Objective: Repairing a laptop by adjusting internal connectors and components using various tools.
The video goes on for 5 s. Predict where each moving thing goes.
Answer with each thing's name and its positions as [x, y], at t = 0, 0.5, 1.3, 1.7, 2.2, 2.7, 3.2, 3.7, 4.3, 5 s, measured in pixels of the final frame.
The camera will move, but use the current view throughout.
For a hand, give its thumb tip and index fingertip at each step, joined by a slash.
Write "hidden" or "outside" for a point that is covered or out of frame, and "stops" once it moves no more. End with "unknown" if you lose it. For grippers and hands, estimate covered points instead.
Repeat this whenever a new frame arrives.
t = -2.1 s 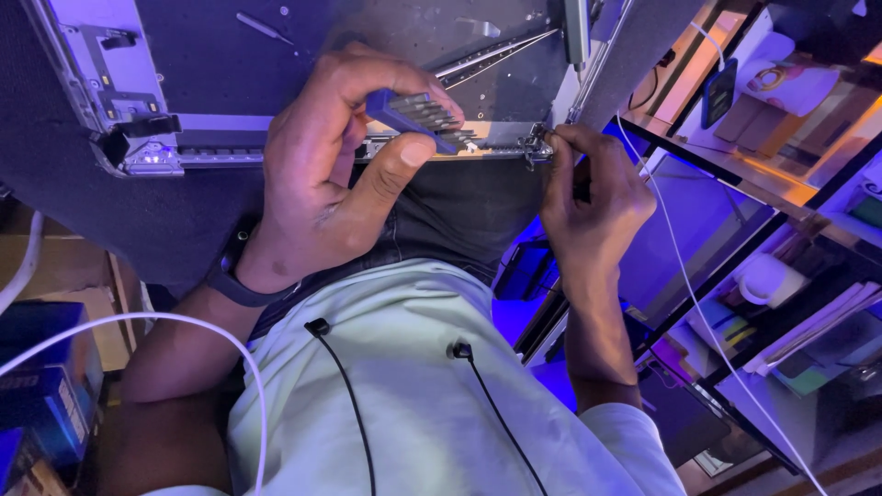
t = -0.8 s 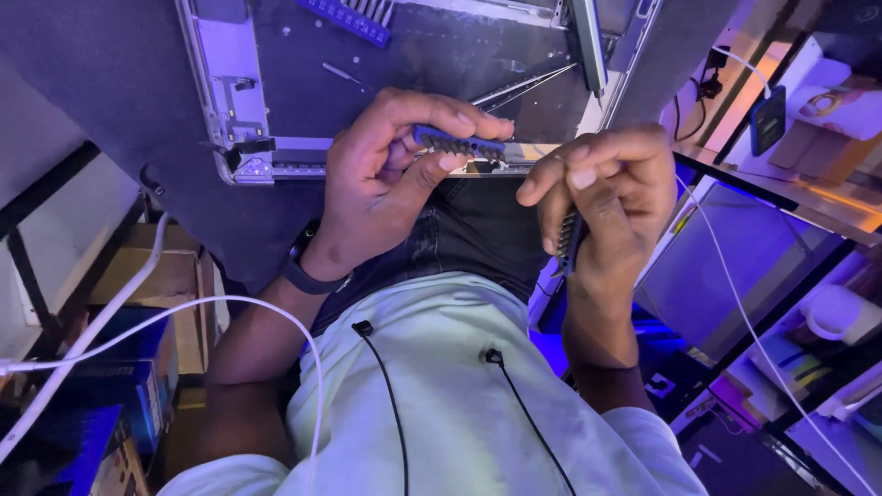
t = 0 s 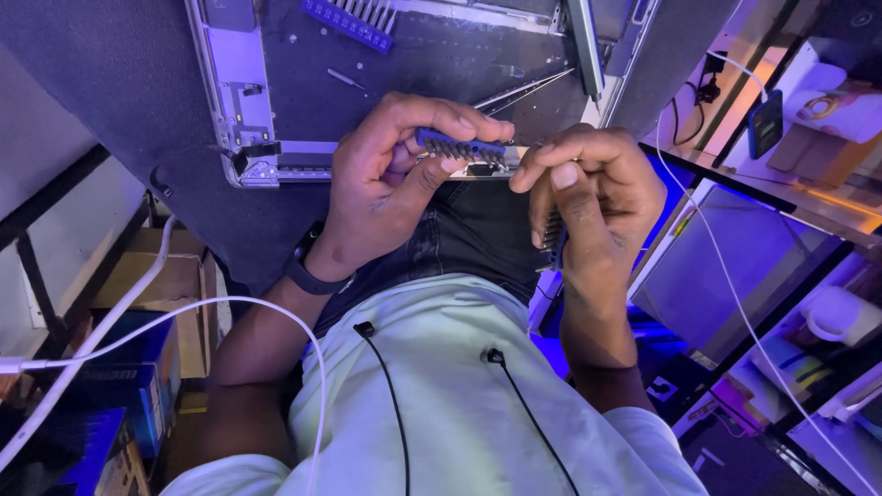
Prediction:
blue screwdriver bit holder: [462, 146] [462, 147] [465, 147] [466, 148] [461, 143] [462, 142] [460, 143] [457, 140] [466, 141] [517, 151]
blue screwdriver bit holder with thin bits: [554, 237] [550, 236] [551, 237] [559, 237] [579, 234] [578, 240] [582, 202] [554, 188] [569, 178] [589, 192]
small silver screwdriver bit: hidden hidden [549, 153] [572, 161] [552, 158] [533, 155] [514, 153] hidden hidden hidden
left hand: [460, 162]/[454, 133] [459, 162]/[454, 133] [465, 166]/[458, 134] [467, 167]/[459, 133] [467, 160]/[460, 129] [467, 162]/[459, 128] [472, 162]/[466, 126] [478, 159]/[467, 124] [490, 162]/[482, 129] [526, 175]/[526, 132]
right hand: [565, 161]/[553, 152] [563, 160]/[545, 148] [572, 163]/[547, 131] [596, 164]/[574, 144] [615, 162]/[627, 149] [582, 161]/[588, 148] [529, 161]/[539, 145] [491, 149]/[496, 135] [504, 149]/[515, 132] [526, 157]/[533, 150]

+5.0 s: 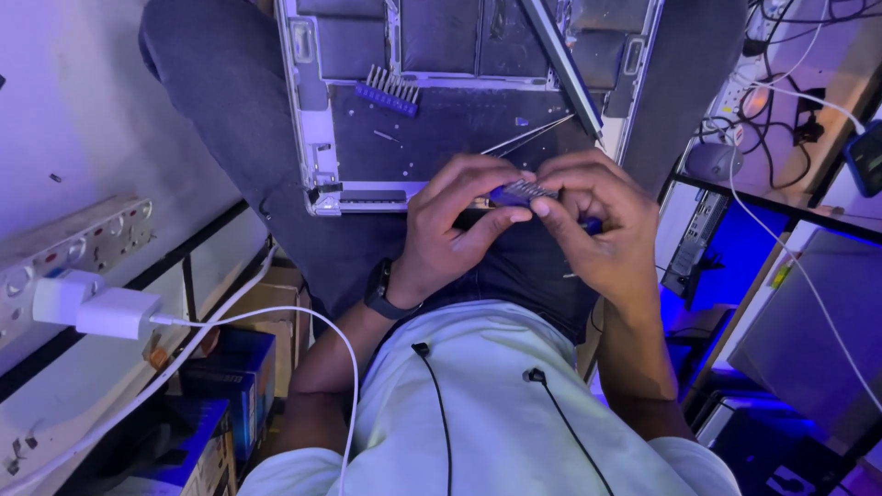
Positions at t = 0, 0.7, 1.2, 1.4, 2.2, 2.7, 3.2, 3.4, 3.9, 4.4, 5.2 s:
blue screwdriver bit holder with thin bits: [590, 226] [606, 208] [618, 195] [595, 225] [567, 252] [491, 207] [491, 177] [490, 174] [491, 169] [489, 170] [498, 196]
small silver screwdriver bit: [386, 136] [438, 171] [475, 195] [489, 205] [578, 206] [615, 206] [605, 211] [602, 206] [596, 203] [586, 202] hidden
left hand: [525, 211]/[521, 179] [389, 132]/[394, 142] [477, 197]/[477, 187] [502, 203]/[510, 197] [513, 225]/[539, 220] [478, 194]/[495, 186] [478, 187]/[472, 162] [477, 186]/[472, 157] [477, 184]/[470, 155] [477, 187]/[471, 156] [491, 210]/[504, 176]
right hand: [532, 200]/[539, 194] outside [551, 170]/[566, 148] [517, 210]/[525, 196] [532, 220]/[526, 206] [614, 214]/[626, 196] [615, 213]/[624, 208] [610, 212]/[619, 204] [607, 211]/[612, 203] [604, 207]/[606, 202] [581, 225]/[573, 217]

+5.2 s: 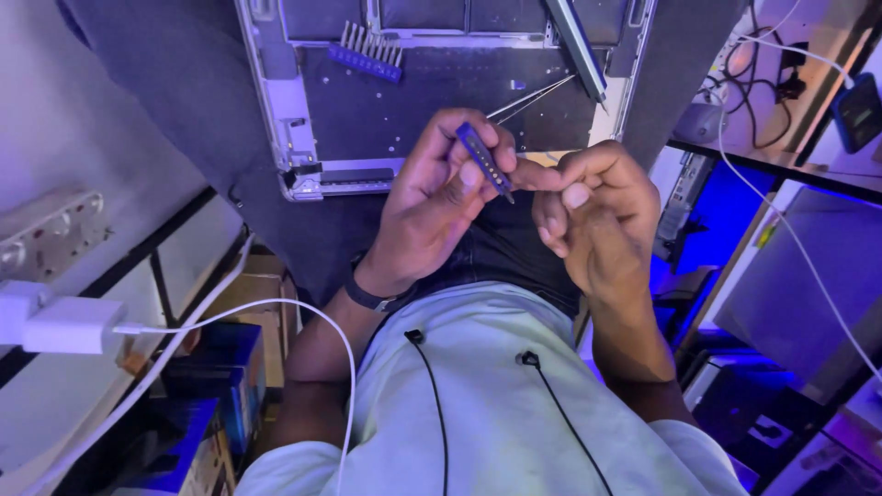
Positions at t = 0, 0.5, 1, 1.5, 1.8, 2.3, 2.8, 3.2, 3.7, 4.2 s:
blue screwdriver bit holder with thin bits: [484, 160] [490, 168] [492, 168] [484, 172] [352, 156] [336, 145] hidden hidden hidden [404, 167]
blue screwdriver bit holder with thick bits: [367, 58] [367, 58] [367, 58] [367, 58] [367, 58] [374, 81] [406, 174] [415, 182] [417, 175] [431, 148]
left hand: [477, 176]/[490, 136] [486, 181]/[496, 147] [486, 183]/[496, 145] [474, 184]/[480, 146] [349, 171]/[347, 125] [322, 148]/[325, 106] [398, 183]/[399, 144] [408, 191]/[408, 149] [420, 180]/[407, 145] [436, 155]/[421, 129]
right hand: [575, 188]/[566, 179] [567, 198]/[567, 185] [567, 195]/[565, 180] [562, 183]/[554, 174] [422, 95]/[440, 54] [395, 102]/[414, 98] [421, 181]/[449, 169] [428, 189]/[457, 177] [446, 172]/[458, 162] [692, 154]/[710, 142]

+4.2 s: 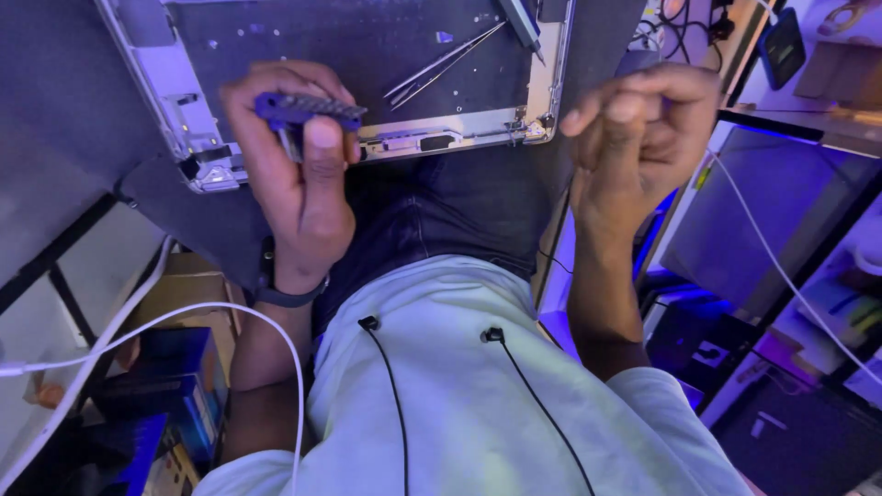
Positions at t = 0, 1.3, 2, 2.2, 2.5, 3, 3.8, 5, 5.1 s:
blue screwdriver bit holder with thin bits: [291, 138] [273, 111] [277, 113] [271, 114] stops
blue screwdriver bit holder with thick bits: [309, 110] [293, 88] [287, 92] [283, 92] [284, 91] [283, 92] [295, 86] [283, 86] [282, 86]
left hand: [327, 121]/[307, 89] [313, 102]/[292, 73] [313, 106]/[293, 73] [306, 104]/[290, 71] [307, 105]/[284, 67] [305, 104]/[283, 66] [303, 101]/[267, 58] [302, 100]/[281, 72] [302, 101]/[281, 69]
right hand: [613, 104]/[631, 90] [525, 123]/[532, 119] [529, 122]/[520, 117] [524, 118]/[522, 117] [510, 114]/[528, 128] [518, 116]/[519, 123] [526, 134]/[533, 132] [518, 131]/[527, 132] [518, 131]/[528, 131]

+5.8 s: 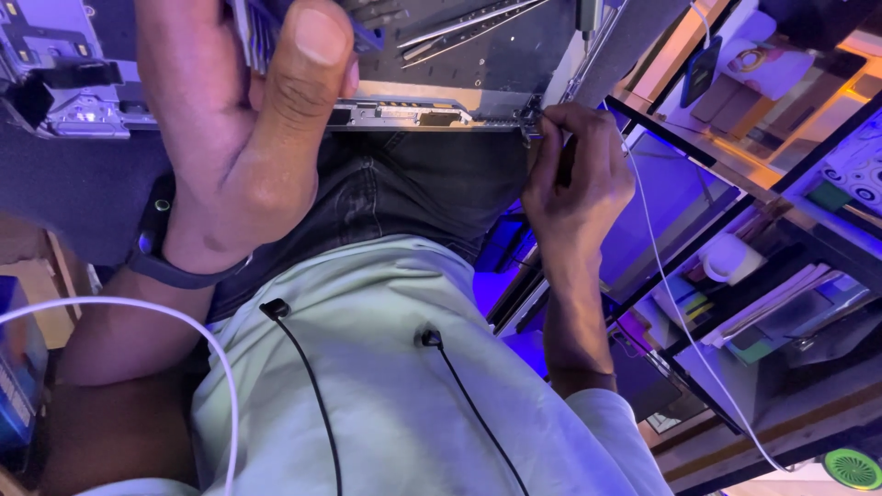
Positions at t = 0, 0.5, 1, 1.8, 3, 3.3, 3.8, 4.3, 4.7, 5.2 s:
blue screwdriver bit holder with thin bits: [258, 25] [252, 25] [244, 29] [249, 19] hidden hidden [537, 141] [518, 133] [517, 128] [510, 125]
blue screwdriver bit holder with thick bits: [356, 19] [351, 18] [346, 18] [349, 13] [510, 131] [539, 148] [541, 144] [525, 136] [524, 131] [520, 128]
left hand: [324, 21]/outside [321, 22]/outside [316, 23]/outside [319, 16]/outside [535, 139]/[488, 102] [566, 151]/[516, 134] [563, 139]/[523, 130] [542, 129]/[513, 119] [541, 124]/[514, 117] [535, 119]/[511, 114]
right hand: [551, 119]/[552, 114] [541, 110]/[556, 126] [541, 117]/[554, 120] [539, 114]/[552, 123] [617, 143]/[619, 142] [617, 133]/[617, 132] [598, 139]/[610, 134] [593, 138]/[605, 135] [591, 139]/[600, 134] [594, 135]/[595, 133]

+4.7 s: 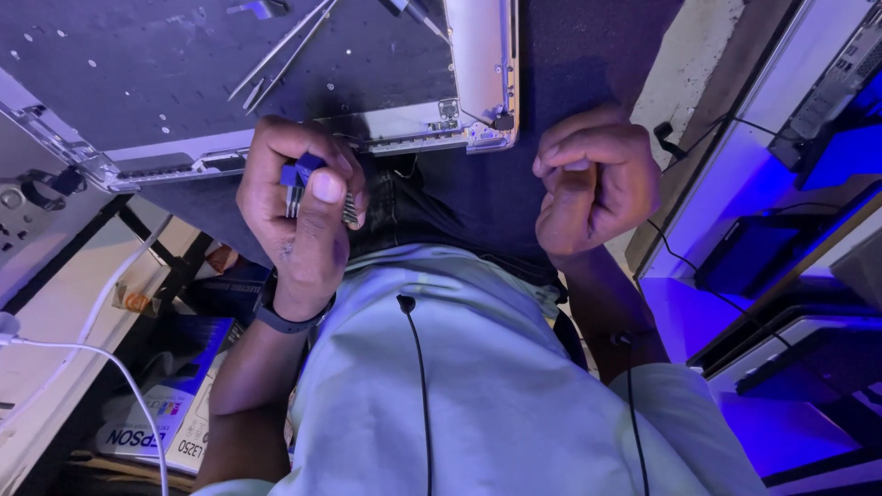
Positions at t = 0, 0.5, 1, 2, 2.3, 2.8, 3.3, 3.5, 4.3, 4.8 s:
blue screwdriver bit holder with thin bits: [291, 180] [289, 178] [279, 171] hidden hidden hidden [290, 187] [294, 186] [223, 223] [224, 224]
blue screwdriver bit holder with thick bits: [322, 179] [322, 175] [316, 177] [301, 203] [298, 202] [297, 204] [314, 172] [297, 160] [249, 181] [251, 184]
left hand: [331, 171]/[330, 162] [327, 166]/[327, 160] [308, 163]/[320, 156] [268, 159]/[323, 181] [262, 157]/[321, 181] [260, 160]/[321, 178] [241, 155]/[320, 122] [243, 156]/[285, 108] [171, 194]/[184, 178] [171, 196]/[188, 183]
right hand: [570, 156]/[562, 151] [566, 152]/[554, 150] [563, 154]/[550, 149] [578, 144]/[567, 137] [576, 146]/[563, 139] [574, 141]/[561, 136] [575, 152]/[566, 146] [511, 191]/[498, 184] [322, 208]/[325, 207] [321, 211]/[328, 207]

